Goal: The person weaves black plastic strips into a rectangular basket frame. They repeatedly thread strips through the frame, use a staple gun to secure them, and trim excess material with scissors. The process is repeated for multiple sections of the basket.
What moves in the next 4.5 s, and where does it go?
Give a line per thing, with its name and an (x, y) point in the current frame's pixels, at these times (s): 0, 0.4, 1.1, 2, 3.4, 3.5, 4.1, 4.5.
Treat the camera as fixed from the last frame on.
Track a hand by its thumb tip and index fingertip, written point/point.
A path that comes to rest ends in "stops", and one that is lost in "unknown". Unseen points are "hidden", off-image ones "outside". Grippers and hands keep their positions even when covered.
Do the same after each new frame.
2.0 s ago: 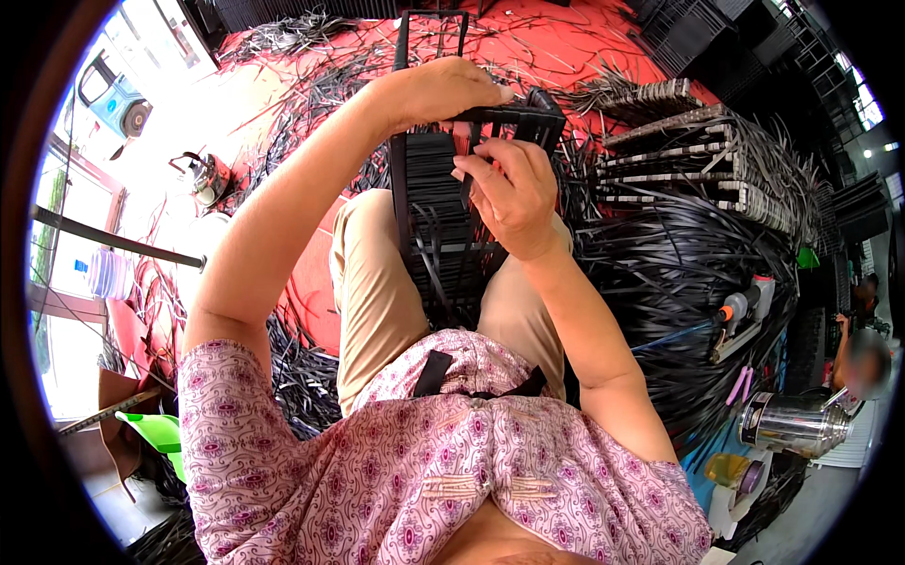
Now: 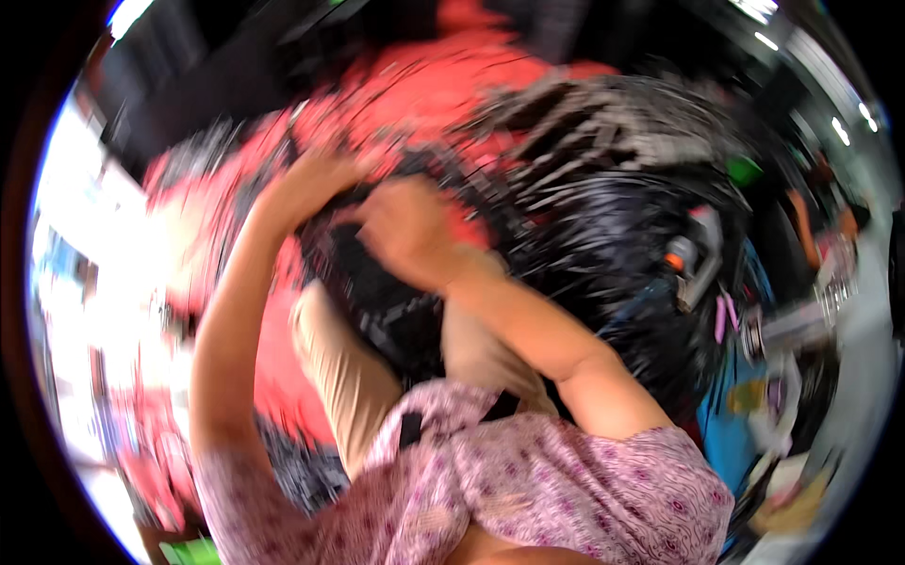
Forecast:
black woven basket frame: (379, 275) (394, 269) (392, 272) (390, 271) (381, 273) (378, 271) (392, 271) (386, 243)
black plastic strip: hidden (352, 183) (350, 181) (326, 184) (329, 185) (326, 180) (336, 161) (313, 168)
left hand: (353, 180)/(365, 173) (355, 155)/(352, 183) (349, 154)/(339, 186) (326, 190)/(332, 175) (323, 188)/(324, 187) (320, 185)/(320, 184) (316, 161)/(317, 161) (318, 162)/(316, 161)
right hand: (371, 231)/(360, 219) (371, 230)/(358, 220) (356, 222)/(364, 218) (332, 218)/(343, 196) (335, 206)/(352, 180) (332, 200)/(348, 175) (357, 179)/(370, 145) (685, 206)/(706, 210)

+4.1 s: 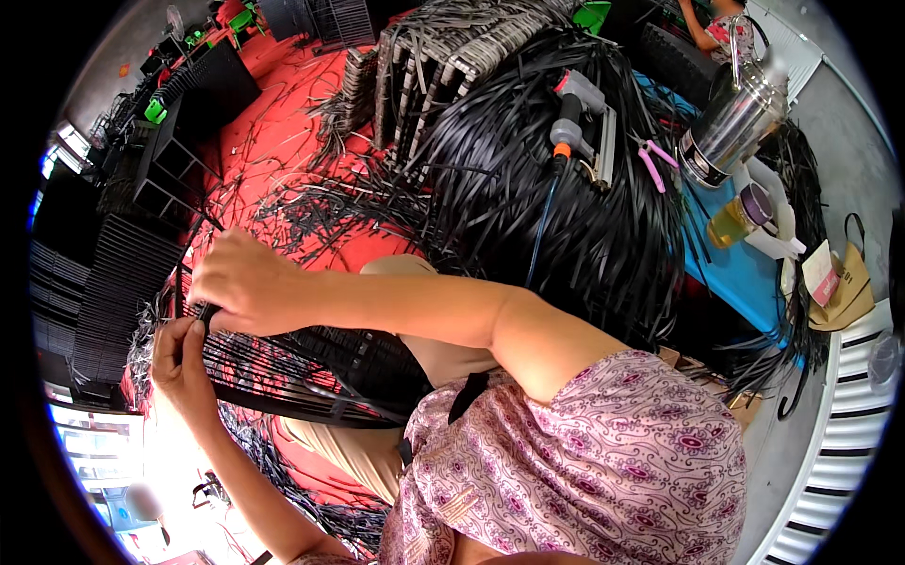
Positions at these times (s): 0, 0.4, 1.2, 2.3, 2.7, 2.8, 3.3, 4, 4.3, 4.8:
black woven basket frame: (304, 360) (291, 335) (308, 340) (300, 353) (299, 354) (298, 353) (298, 354) (300, 354) (301, 355) (300, 334)
gray and red staple gun: (577, 120) (563, 124) (643, 94) (321, 300) (318, 292) (321, 289) (318, 289) (322, 277) (308, 285) (446, 146)
black plastic strip: (201, 316) (196, 328) (229, 271) (242, 265) (240, 266) (241, 266) (240, 267) (240, 266) (239, 267) (216, 303)
left hand: (193, 323)/(194, 322) (195, 322)/(194, 322) (210, 299)/(207, 297) (219, 299)/(219, 292) (219, 302)/(220, 293) (219, 302)/(220, 293) (220, 302)/(219, 294) (218, 302)/(219, 294) (216, 303)/(215, 293) (209, 315)/(203, 322)
right hand: (220, 321)/(205, 291) (542, 90)/(568, 79) (623, 77)/(627, 72) (348, 339)/(320, 309) (352, 337)/(306, 297) (355, 336)/(310, 295) (352, 338)/(311, 304) (367, 338)/(330, 299) (345, 345)/(323, 316) (438, 174)/(433, 123)

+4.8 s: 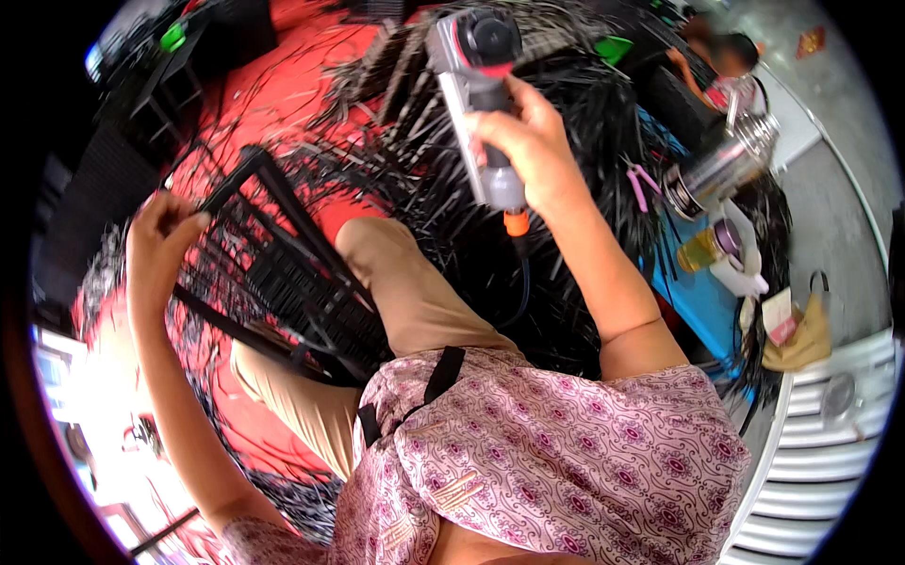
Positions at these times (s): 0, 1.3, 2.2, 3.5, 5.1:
black woven basket frame: (276, 268) (283, 270) (257, 267) (257, 267) (284, 285)
gray and red staple gun: (484, 106) (587, 119) stops
pink-handled scissors: (639, 182) (644, 177) (304, 242) (224, 202) (631, 198)
black plastic strip: (202, 212) (203, 211) (218, 199) (218, 199) hidden
left hand: (196, 216)/(188, 222) (197, 220)/(193, 215) (293, 255)/(311, 226) (306, 274)/(337, 250) (148, 163)/(133, 167)
right hand: (470, 127)/(473, 88) (641, 181)/(643, 176) (352, 317)/(309, 239) (289, 181)/(240, 145) (339, 362)/(343, 350)

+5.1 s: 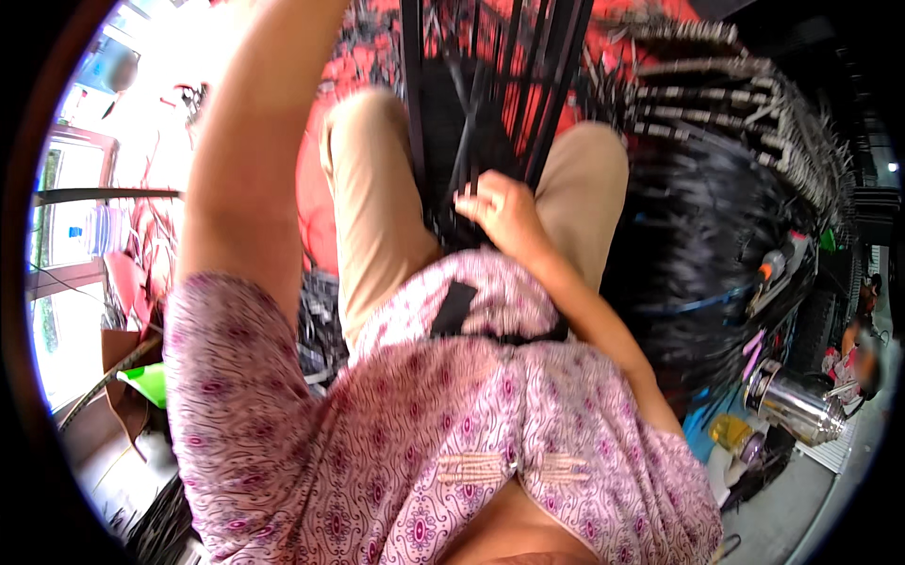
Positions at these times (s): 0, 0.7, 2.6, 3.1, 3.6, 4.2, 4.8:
black woven basket frame: (481, 99) (497, 67) (479, 119) (481, 39) (475, 120) (490, 153) (496, 165)
black plastic strip: (465, 155) (479, 55) hidden hidden (518, 7) (535, 65) (548, 45)
left hand: outside outside (333, 17)/(347, 22) (460, 156)/(424, 101) (474, 76)/outside (499, 138)/(486, 99) (511, 142)/(485, 98)
right hand: (459, 207)/(472, 201) (473, 148)/(462, 155) unknown

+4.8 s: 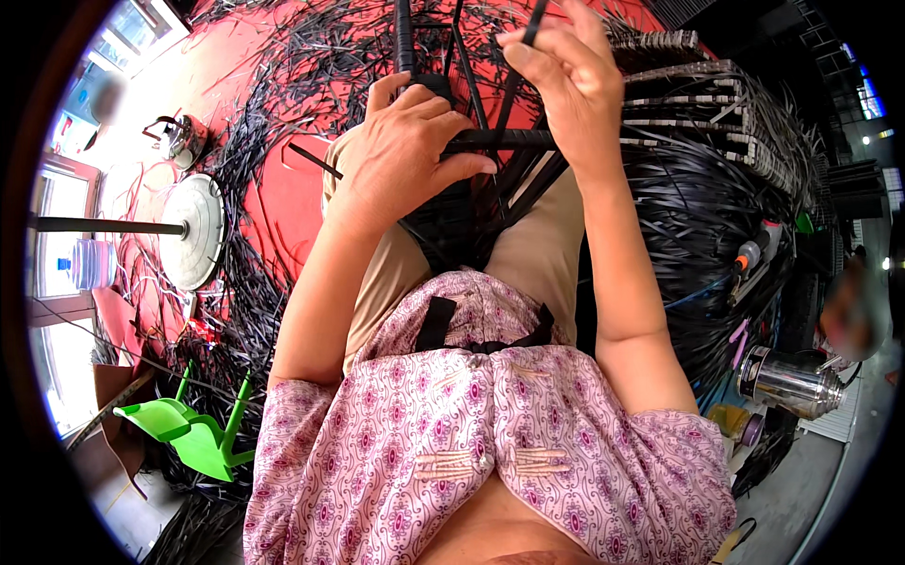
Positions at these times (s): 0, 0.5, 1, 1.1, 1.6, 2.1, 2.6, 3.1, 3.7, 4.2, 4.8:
black woven basket frame: (474, 191) (474, 190) (470, 190) (470, 192) (459, 194) (461, 192) (472, 185) (490, 184) (462, 192) (452, 182) (478, 188)
black plastic strip: (515, 78) (498, 97) (476, 116) (473, 114) (469, 161) (464, 226) (482, 102) (490, 115) (475, 192) (459, 146) (471, 117)
left hand: (486, 168)/(460, 129) (489, 155)/(460, 130) (481, 158)/(461, 129) (475, 156)/(475, 114) (451, 154)/(475, 122) (454, 167)/(465, 150) (455, 159)/(461, 112) (484, 156)/(489, 123) (505, 145)/(456, 147) (487, 136)/(466, 134) (481, 161)/(478, 131)
right hand: (507, 46)/(512, 37) (477, 8)/(462, 16) (426, 60)/(421, 65) (422, 64)/(417, 73) (436, 16)/(447, 12) (483, 205)/(475, 186) (476, 89)/(493, 93) (464, 90)/(467, 84) (487, 208)/(484, 192) (467, 155)/(466, 147) (460, 121)/(475, 131)

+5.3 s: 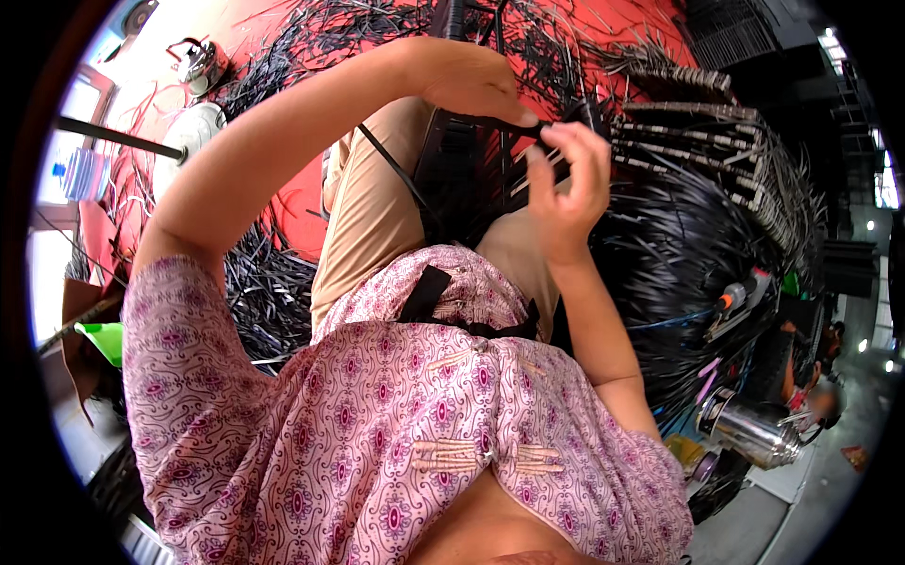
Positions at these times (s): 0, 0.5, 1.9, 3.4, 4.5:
black woven basket frame: (481, 162) (463, 157) (508, 159) (474, 155) (516, 151)
gray and red staple gun: (744, 297) (744, 297) (730, 295) (515, 233) (717, 242)
black plastic strip: (506, 148) (484, 142) (498, 106) (518, 98) hidden
left hand: (529, 127)/(475, 110) (567, 104)/(472, 106) (497, 117)/(493, 108) (511, 110)/(512, 103) (503, 109)/(497, 96)
right hand: (538, 148)/(550, 132) (485, 155)/(484, 147) (737, 267)/(747, 286) (521, 261)/(546, 216) (678, 246)/(697, 246)

